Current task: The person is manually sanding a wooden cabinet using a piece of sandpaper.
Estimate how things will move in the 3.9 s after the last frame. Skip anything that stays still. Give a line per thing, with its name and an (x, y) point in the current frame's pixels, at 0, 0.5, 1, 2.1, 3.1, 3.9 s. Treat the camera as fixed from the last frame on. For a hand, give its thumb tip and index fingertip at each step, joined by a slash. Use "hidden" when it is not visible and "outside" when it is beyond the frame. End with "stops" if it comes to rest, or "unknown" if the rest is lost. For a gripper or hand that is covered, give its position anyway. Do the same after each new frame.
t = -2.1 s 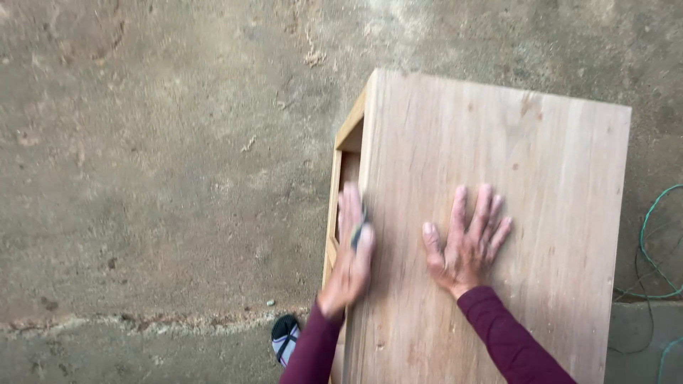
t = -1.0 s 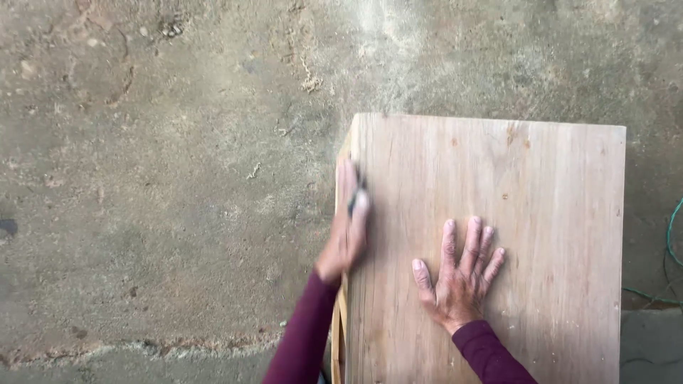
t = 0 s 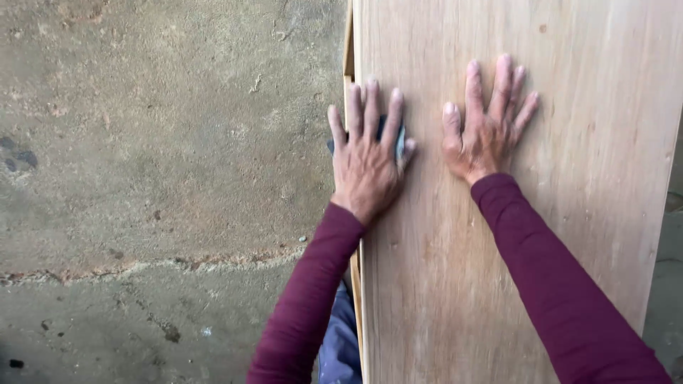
dark gray sandpaper piece: (367, 139) (397, 236) outside outside (401, 378) (406, 244)
left hand: (418, 159)/(399, 111) (428, 249)/(419, 206) (429, 382)/(430, 345) outside/(426, 379) (424, 378)/(429, 343) (438, 268)/(439, 228)
right hand: (447, 112)/(474, 68) (454, 229)/(471, 189) outside/(515, 358) (590, 347)/(631, 345) (589, 349)/(616, 346) (602, 355)/(613, 352)

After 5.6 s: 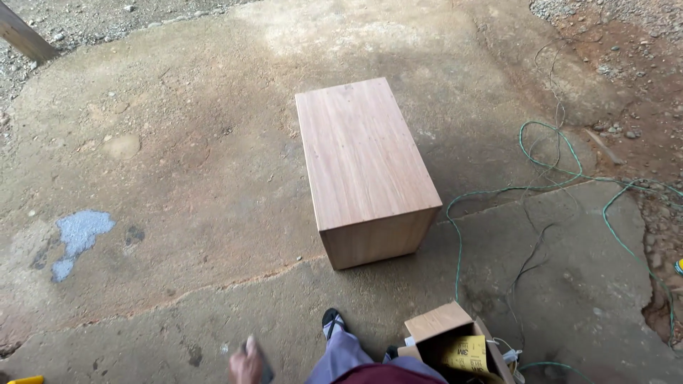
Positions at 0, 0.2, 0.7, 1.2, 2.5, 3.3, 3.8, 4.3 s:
dark gray sandpaper piece: (259, 365) (298, 297) (341, 267) (330, 265) (339, 210) (325, 204) (333, 220) (344, 213)
left hand: (250, 334)/(251, 348) (279, 280)/(288, 281) (321, 248)/(331, 249) (321, 257)/(326, 256) (344, 213)/(335, 205) (334, 206)/(332, 196) (339, 223)/(339, 212) (351, 220)/(353, 205)
right hand: (502, 354)/(492, 351) (463, 298)/(461, 291) (364, 270)/(358, 275) (347, 278)/(342, 285) (406, 190)/(414, 180) (397, 186)/(411, 173) stops

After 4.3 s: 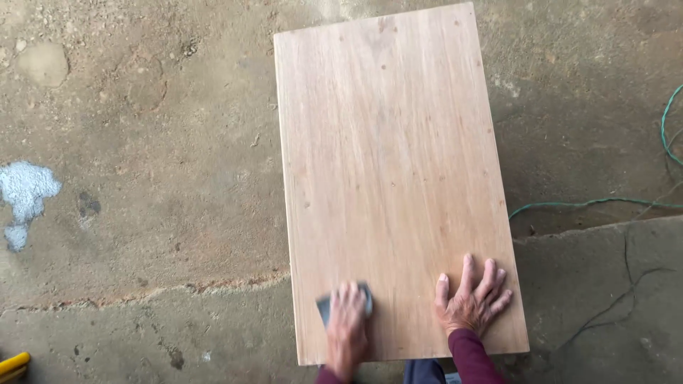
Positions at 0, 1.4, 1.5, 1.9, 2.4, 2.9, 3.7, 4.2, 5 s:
dark gray sandpaper piece: (345, 304) (385, 270) (382, 208) (393, 313) (396, 270) (404, 189) (420, 279) (434, 281) (476, 365)
left hand: (355, 319)/(361, 290) (393, 283)/(403, 259) (390, 215)/(399, 198) (396, 323)/(410, 304) (407, 289)/(416, 260) (407, 206)/(423, 179) (426, 293)/(442, 272) (444, 295)/(454, 272) (461, 357)/(469, 344)
right hand: (441, 276)/(470, 254) (485, 264)/(515, 254) (488, 264)/(517, 256) (490, 264)/(514, 257) (492, 267)/(515, 260) (495, 268)/(518, 261) (493, 260)/(515, 253) (492, 264)/(512, 254) (549, 344)/(530, 310)

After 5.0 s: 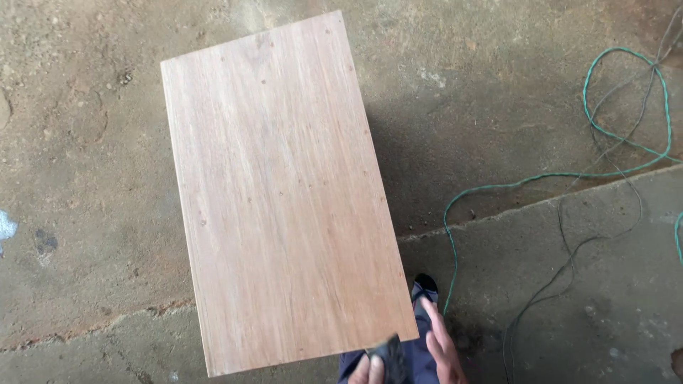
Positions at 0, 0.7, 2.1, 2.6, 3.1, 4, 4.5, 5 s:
dark gray sandpaper piece: (388, 358) (427, 294) (362, 187) (366, 205) (361, 220) (353, 249) (334, 194) (348, 240)
left hand: (374, 353)/(383, 338) (327, 279)/(331, 274) (275, 229)/(249, 212) (227, 257)/(195, 252) (230, 258)/(196, 252) (234, 259)/(206, 248) (256, 265)/(225, 248) (255, 233)/(223, 219)
right hand: (432, 331)/(427, 300) (417, 315)/(430, 281) (336, 208)/(349, 178) (343, 216)/(355, 187) (375, 238)/(377, 222) (331, 265)/(341, 234) (309, 218)/(320, 187) (317, 257)/(330, 223)

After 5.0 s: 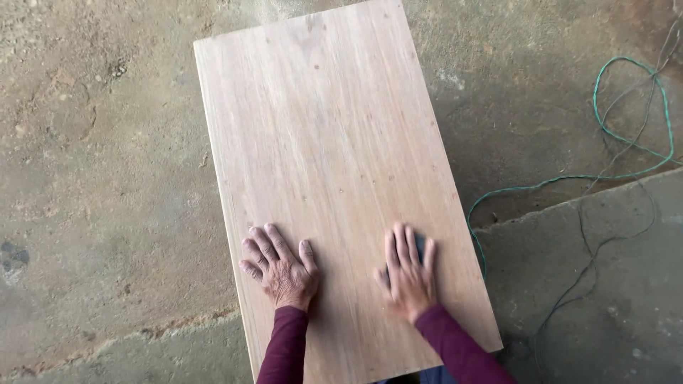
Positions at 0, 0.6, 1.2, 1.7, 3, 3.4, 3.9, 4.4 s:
dark gray sandpaper piece: (412, 252) (421, 260) (392, 37) (398, 32) (386, 93) (363, 26) (364, 38) hidden
left hand: (303, 247)/(265, 231) (300, 194)/(265, 175) (299, 206)/(262, 187) (293, 220)/(261, 207) (303, 206)/(271, 194) (306, 201)/(280, 189) (311, 206)/(276, 193) (310, 206)/(274, 190)
right hand: (375, 273)/(390, 234) (388, 275)/(404, 237) (369, 49)/(373, 22) (372, 46)/(381, 13) (363, 111)/(370, 73) (342, 46)/(350, 10) (340, 59)/(350, 26) unknown

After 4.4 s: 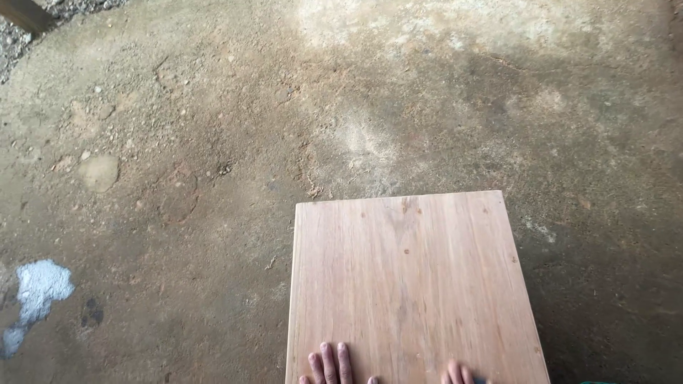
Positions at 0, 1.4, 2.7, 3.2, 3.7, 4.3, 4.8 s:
dark gray sandpaper piece: hidden outside (403, 252) (387, 217) (370, 229) (358, 205) (345, 216)
left hand: (374, 373)/(339, 345) (370, 369)/(343, 341) (308, 347)/(288, 339) (312, 359)/(292, 351) (319, 352)/(300, 344) stops

